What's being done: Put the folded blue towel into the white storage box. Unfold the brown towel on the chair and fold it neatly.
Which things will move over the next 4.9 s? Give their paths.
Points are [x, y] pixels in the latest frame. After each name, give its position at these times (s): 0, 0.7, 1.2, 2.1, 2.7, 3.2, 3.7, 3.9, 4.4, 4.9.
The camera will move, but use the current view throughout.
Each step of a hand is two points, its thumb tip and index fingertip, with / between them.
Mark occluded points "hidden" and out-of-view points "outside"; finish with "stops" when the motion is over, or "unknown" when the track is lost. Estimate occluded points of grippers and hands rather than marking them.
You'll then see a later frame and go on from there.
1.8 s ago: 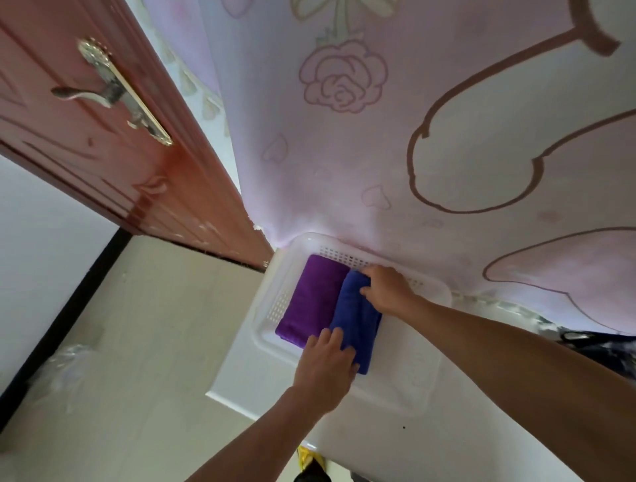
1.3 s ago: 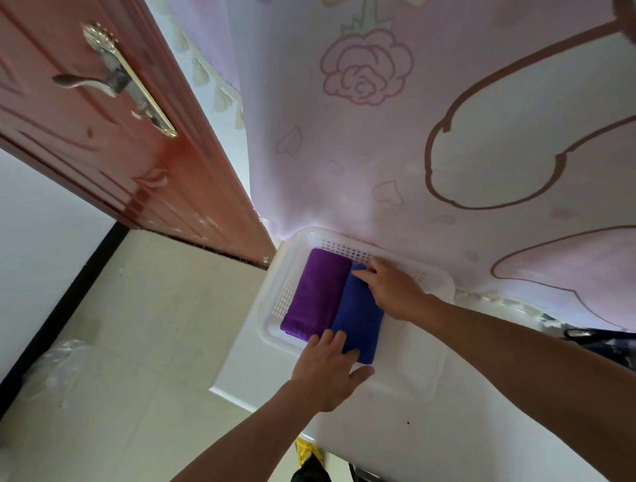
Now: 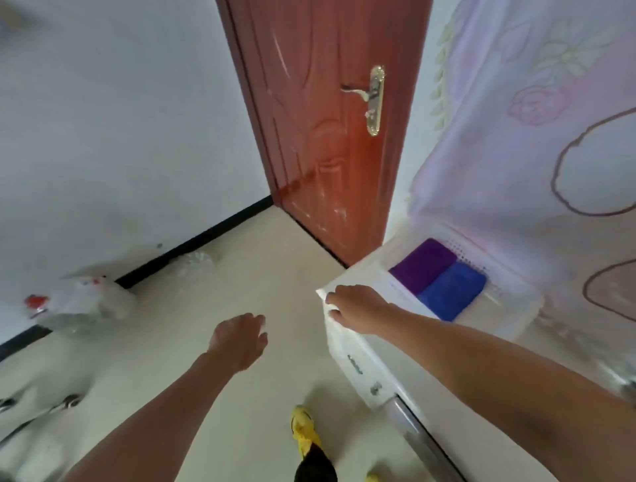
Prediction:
right hand: [333, 306]/[338, 303] outside unknown

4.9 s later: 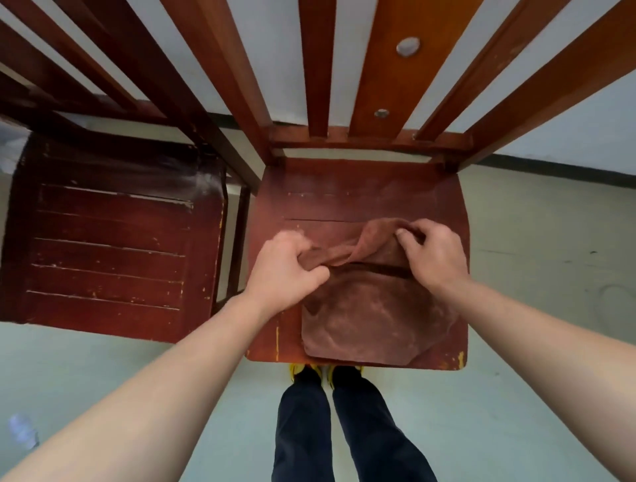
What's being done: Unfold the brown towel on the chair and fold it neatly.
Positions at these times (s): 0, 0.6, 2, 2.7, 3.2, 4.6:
brown towel: [373, 293] [228, 249] [117, 251] [133, 247] [183, 240] [200, 258]
left hand: [322, 267]/[315, 263] [118, 284]/[101, 325] [44, 260]/[44, 245] [225, 274]/[238, 270] [270, 304]/[279, 286] [285, 334]/[291, 337]
right hand: [399, 227]/[401, 231] [194, 128]/[171, 106] [46, 149]/[45, 137] [328, 281]/[342, 265] [389, 181]/[396, 173] [350, 258]/[353, 266]

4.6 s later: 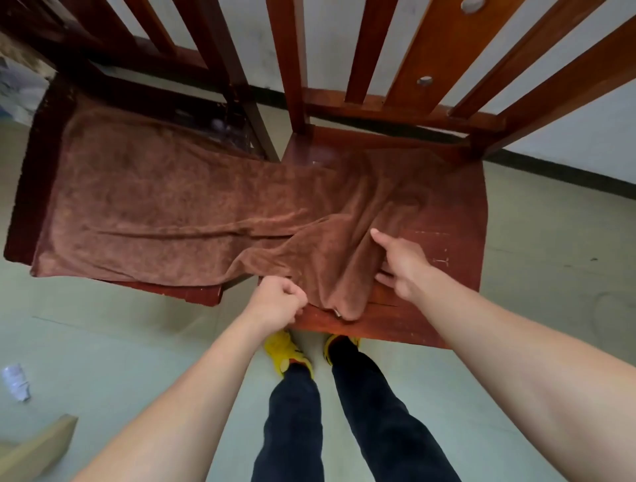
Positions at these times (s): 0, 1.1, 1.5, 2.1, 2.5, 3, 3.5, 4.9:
brown towel: [224, 214] [293, 246] [281, 227] [204, 228] [170, 202] [189, 187] [198, 199] [244, 217]
left hand: [300, 298]/[307, 301] [318, 183]/[317, 171] [265, 153]/[261, 143] [105, 137]/[89, 139] [64, 105]/[48, 108] [64, 211]/[43, 207] [176, 234]/[181, 226] [336, 348]/[332, 350]
right hand: [370, 231]/[372, 240] [451, 192]/[456, 199] [445, 186]/[463, 170] [171, 172]/[178, 142] [135, 157]/[134, 117] [124, 227]/[121, 189] [306, 268]/[310, 265] [449, 325]/[458, 328]

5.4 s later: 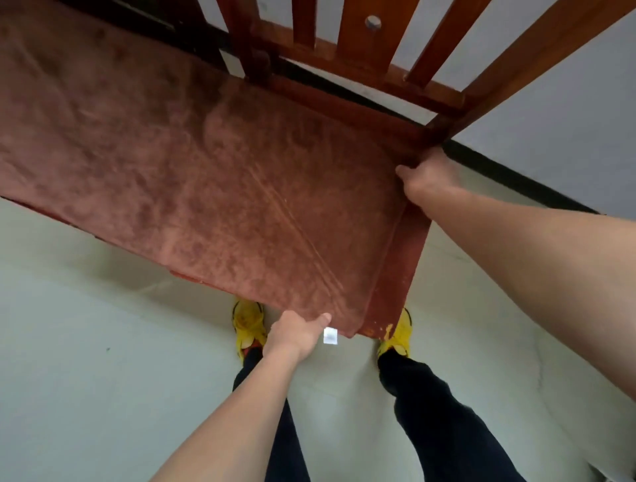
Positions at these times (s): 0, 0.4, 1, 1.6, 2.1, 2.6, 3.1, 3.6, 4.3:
brown towel: [199, 174] [218, 195] [164, 181] [36, 128] outside [57, 123] [36, 104] [78, 113] [89, 123]
left hand: [333, 311]/[314, 331] [358, 332]/[361, 336] [244, 348]/[256, 316] outside/[6, 235] outside outside outside [19, 42]/[41, 28] [23, 50]/[32, 13]
right hand: [398, 161]/[417, 156] [436, 167]/[444, 170] [370, 26]/[372, 62] outside outside outside outside [192, 65]/[217, 77] [184, 69]/[227, 78]

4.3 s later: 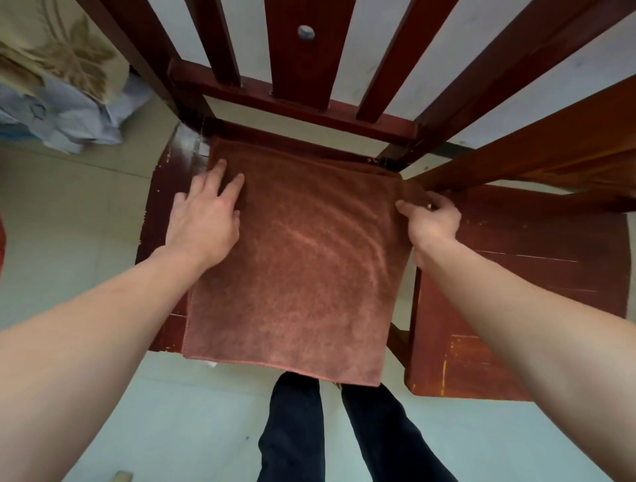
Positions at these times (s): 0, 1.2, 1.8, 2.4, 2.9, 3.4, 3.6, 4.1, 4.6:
brown towel: [298, 263] [310, 263] [284, 272] [248, 292] [254, 282] [258, 284] [257, 277] [258, 284] [259, 300]
left hand: [236, 211]/[236, 172] [235, 280]/[199, 272] [162, 309]/[150, 334] [157, 293]/[159, 273] [203, 237]/[199, 190] [214, 249]/[208, 215] [247, 340]/[243, 357] [313, 379]/[311, 371] [303, 402]/[308, 418]
right hand: [396, 198]/[423, 191] [372, 285]/[375, 298] [373, 334]/[375, 343] [347, 331]/[355, 310] [364, 231]/[377, 201] [374, 227]/[379, 209] [375, 230]/[380, 211] [376, 225]/[386, 224] [372, 224]/[383, 226]

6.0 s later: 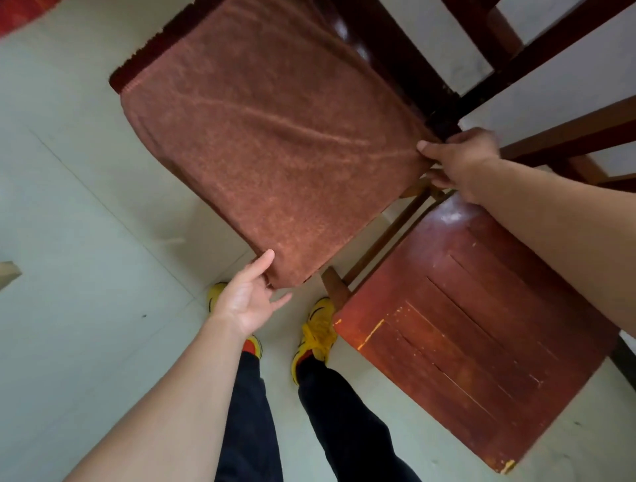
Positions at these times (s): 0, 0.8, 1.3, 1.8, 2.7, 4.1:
brown towel: [278, 139] [272, 120] [239, 104] [236, 83] [230, 90] [302, 95]
left hand: [278, 254]/[279, 249] [213, 273]/[208, 265] [127, 185]/[127, 180] [146, 71]/[138, 68] [156, 94]/[109, 72] [201, 140]/[177, 124]
right hand: [417, 141]/[442, 143] [458, 50]/[462, 48] outside outside outside [274, 200]/[269, 206]

